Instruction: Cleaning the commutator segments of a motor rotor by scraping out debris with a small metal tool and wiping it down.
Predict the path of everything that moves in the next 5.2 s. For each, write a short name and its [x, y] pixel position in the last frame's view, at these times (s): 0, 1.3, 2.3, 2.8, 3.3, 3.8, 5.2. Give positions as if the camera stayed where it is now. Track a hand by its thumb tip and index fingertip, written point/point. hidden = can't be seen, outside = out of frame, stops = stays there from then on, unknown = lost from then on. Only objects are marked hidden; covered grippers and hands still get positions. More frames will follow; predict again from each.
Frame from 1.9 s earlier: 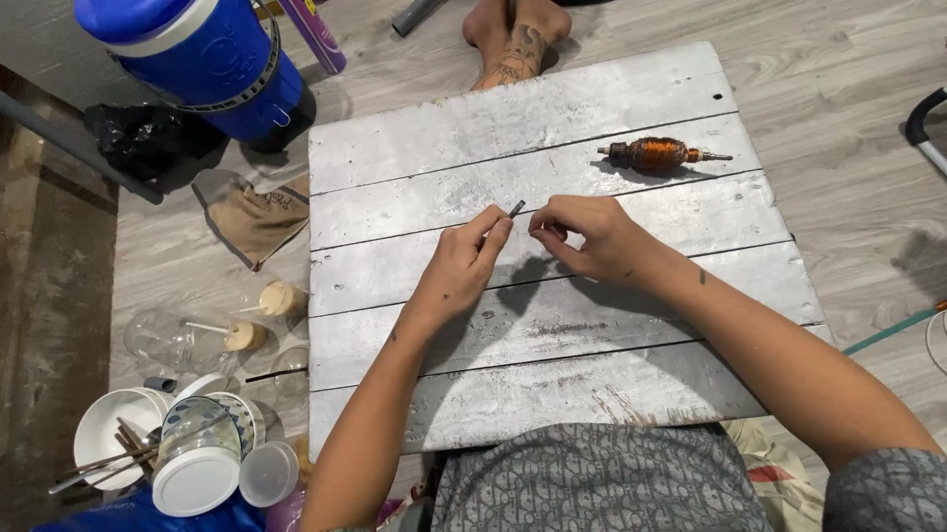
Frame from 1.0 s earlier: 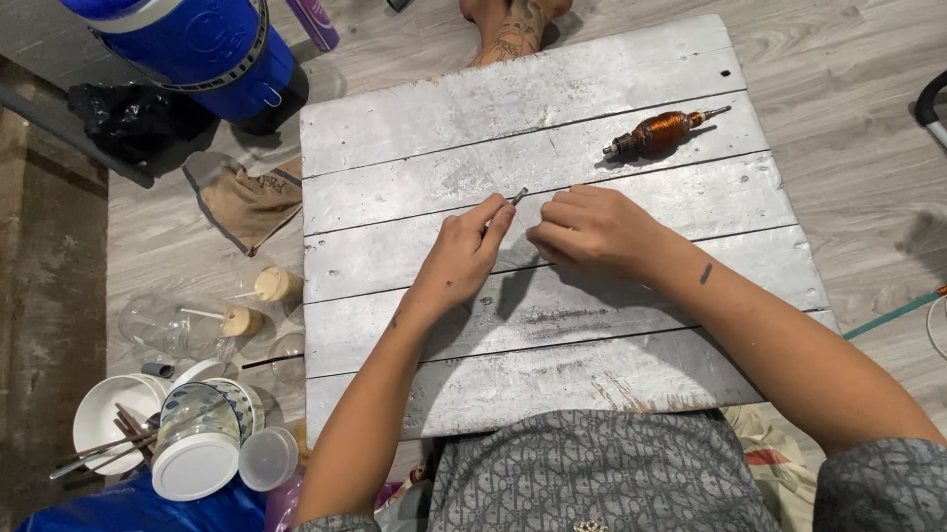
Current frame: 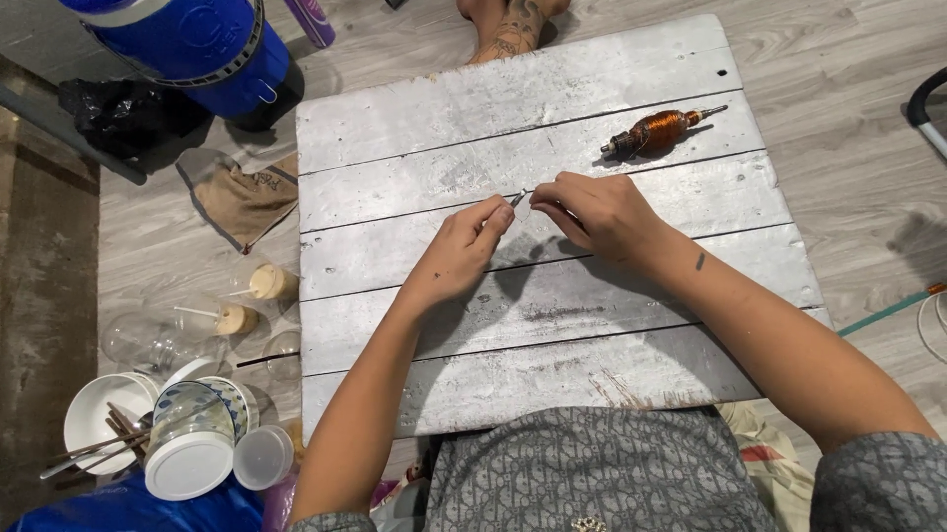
thin metal rod tool: [513, 202] [514, 193] [518, 198] [533, 210] [513, 192] [475, 169] [515, 237]
left hand: [507, 209]/[507, 238] [505, 196]/[513, 230] [507, 198]/[517, 233] [528, 218]/[523, 247] [507, 203]/[504, 226] [465, 176]/[474, 207] [512, 247]/[517, 267]
right hand: [542, 196]/[532, 195] [526, 201]/[531, 198] [532, 209]/[533, 217] [552, 197]/[529, 176] [523, 240]/[526, 232] [545, 190]/[544, 191] [529, 225]/[528, 224]

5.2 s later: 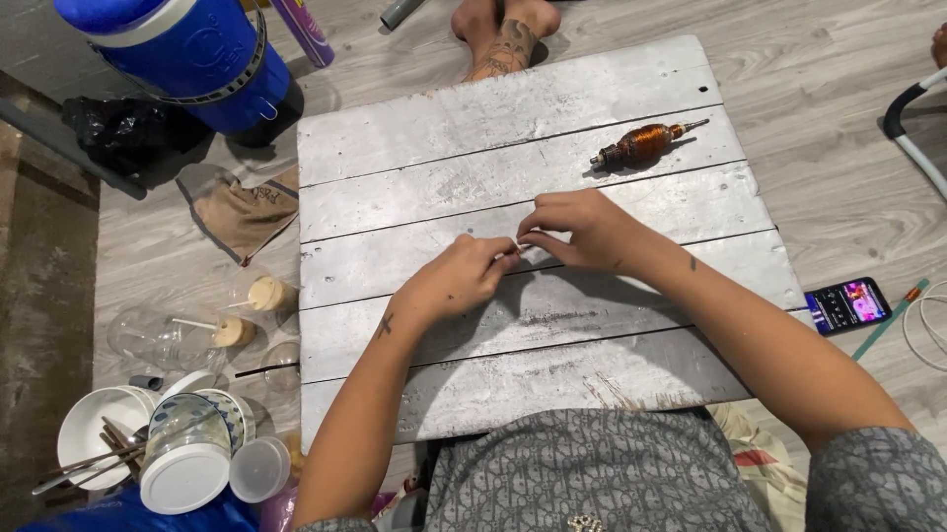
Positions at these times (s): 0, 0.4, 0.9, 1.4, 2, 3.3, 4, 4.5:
thin metal rod tool: [511, 248] [490, 211] [509, 229] [529, 273] [491, 217] [517, 252] [524, 255] [484, 207]
left hand: [508, 258]/[512, 277] [489, 229]/[491, 246] [513, 244]/[514, 258] [521, 283]/[530, 293] [493, 229]/[488, 254] [507, 262]/[504, 279] [508, 266]/[517, 274] [477, 224]/[492, 217]
right hand: [524, 236]/[522, 235] [526, 226]/[525, 224] [529, 232]/[522, 232] [520, 229]/[526, 224] [524, 234]/[531, 234] [522, 230]/[522, 229] [526, 216]/[527, 215] [524, 236]/[521, 235]

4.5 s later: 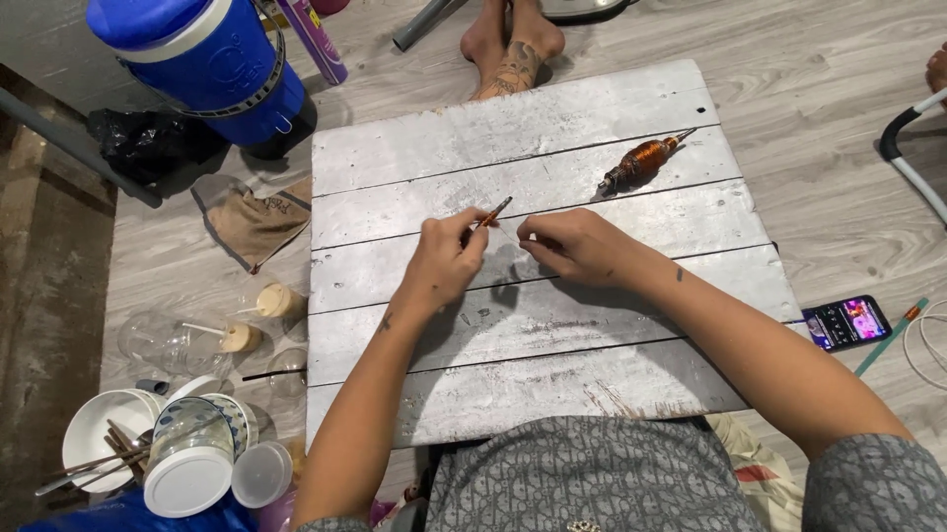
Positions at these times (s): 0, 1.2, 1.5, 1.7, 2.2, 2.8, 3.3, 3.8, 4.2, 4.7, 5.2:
thin metal rod tool: [490, 217] [521, 271] [475, 219] [480, 220] [522, 274] [488, 212] [522, 273] [485, 224] [506, 255] [507, 253] [491, 223]
left hand: [483, 233]/[497, 228] [516, 274]/[516, 292] [481, 225]/[474, 241] [485, 237]/[485, 242] [507, 278]/[519, 287] [483, 221]/[487, 248] [511, 281]/[513, 299] [477, 234]/[483, 255] [500, 262]/[500, 286] [497, 261]/[503, 276] [481, 232]/[484, 259]
right hand: [528, 246]/[526, 245] [524, 240]/[523, 240] [519, 261]/[522, 258] [519, 237]/[517, 231] [522, 238]/[524, 236] [518, 236]/[514, 233] [528, 239]/[530, 233] [525, 248]/[526, 246] [527, 239]/[526, 236] [525, 226]/[520, 227] [517, 253]/[522, 251]

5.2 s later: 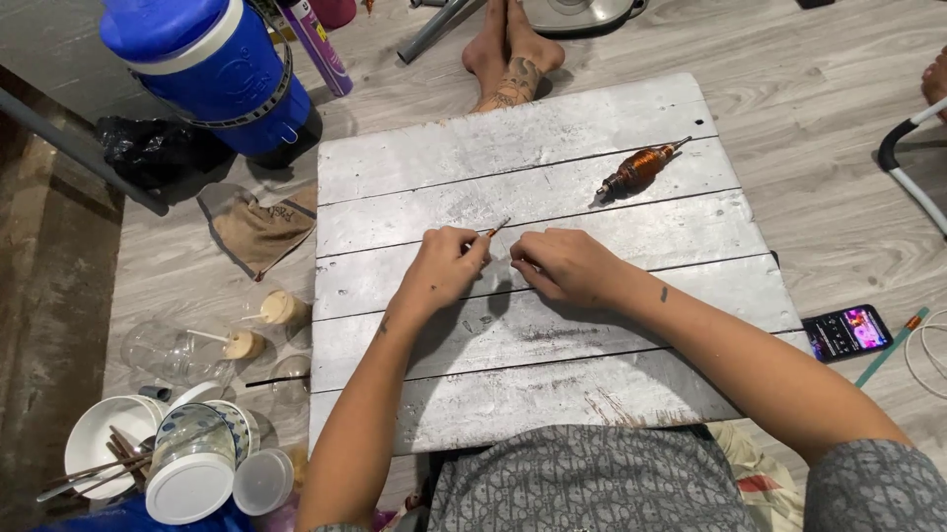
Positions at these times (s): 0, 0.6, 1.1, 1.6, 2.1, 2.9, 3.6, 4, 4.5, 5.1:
thin metal rod tool: [491, 233] [510, 267] [493, 239] [499, 254] [505, 257] [493, 242] [505, 257] [497, 239] [499, 252] [506, 267]
left hand: [482, 243]/[484, 268] [501, 272]/[495, 299] [485, 243]/[487, 270] [483, 266]/[490, 285] [493, 264]/[500, 281] [483, 249]/[486, 266] [495, 266]/[492, 282] [487, 247]/[494, 267] [487, 260]/[494, 284] [489, 283]/[498, 305]

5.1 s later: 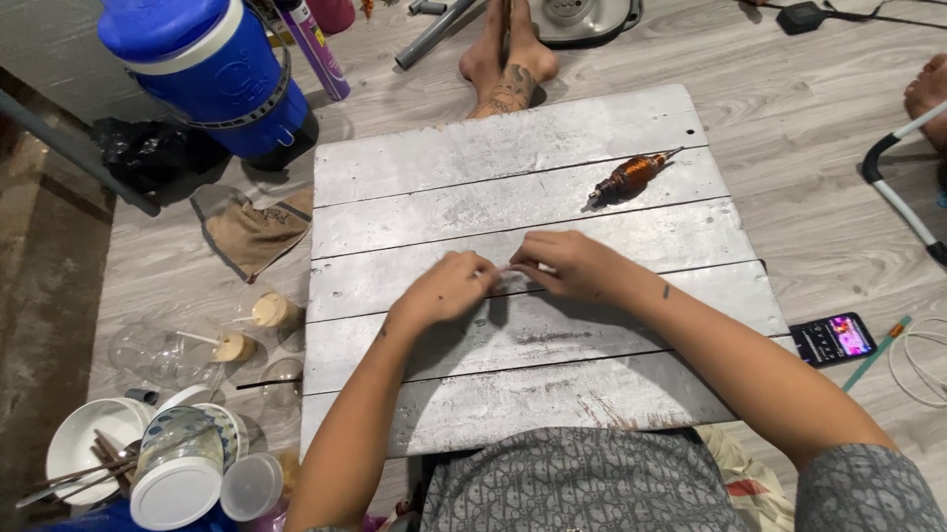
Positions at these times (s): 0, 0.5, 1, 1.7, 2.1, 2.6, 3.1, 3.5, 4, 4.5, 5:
thin metal rod tool: [502, 270] [513, 301] [490, 233] [515, 299] [494, 247] [511, 271] [508, 257] [502, 240] [497, 233] [524, 291] [487, 220]
left hand: [485, 286]/[493, 308] [503, 300]/[504, 321] [475, 240]/[490, 246] [502, 304]/[501, 328] [482, 264]/[489, 290] [497, 279]/[506, 303] [497, 268]/[505, 291] [495, 250]/[505, 257] [494, 241]/[499, 248] [521, 293]/[523, 298] [484, 228]/[493, 242]
right hand: [519, 268]/[523, 269] [510, 260]/[516, 260] [516, 256]/[520, 260] [516, 254]/[520, 254] [517, 273]/[519, 274] [526, 259]/[526, 259] [522, 265]/[526, 267] [524, 271]/[521, 270] [525, 264]/[510, 260] [527, 253]/[512, 238] [525, 255]/[526, 250]

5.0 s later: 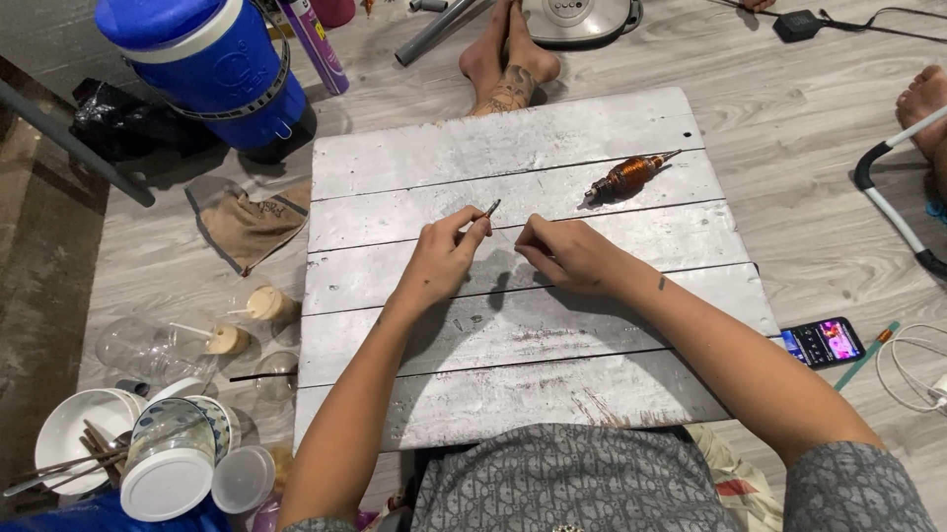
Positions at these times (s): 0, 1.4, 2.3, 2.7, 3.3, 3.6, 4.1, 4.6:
thin metal rod tool: [487, 214] [507, 278] [512, 261] [507, 270] [504, 262] [501, 252] [519, 278] [496, 260]
left hand: [483, 222]/[492, 236] [501, 282]/[491, 293] [510, 269]/[502, 282] [514, 277]/[508, 292] [508, 266]/[496, 285] [499, 256]/[486, 269] [512, 282]/[502, 289] [497, 261]/[494, 283]
right hand: [523, 250]/[525, 244] [520, 254]/[520, 249] [525, 250]/[529, 249] [526, 248]/[523, 248] [523, 242]/[519, 241] [519, 260]/[516, 258] [520, 244]/[522, 243] [512, 263]/[515, 262]

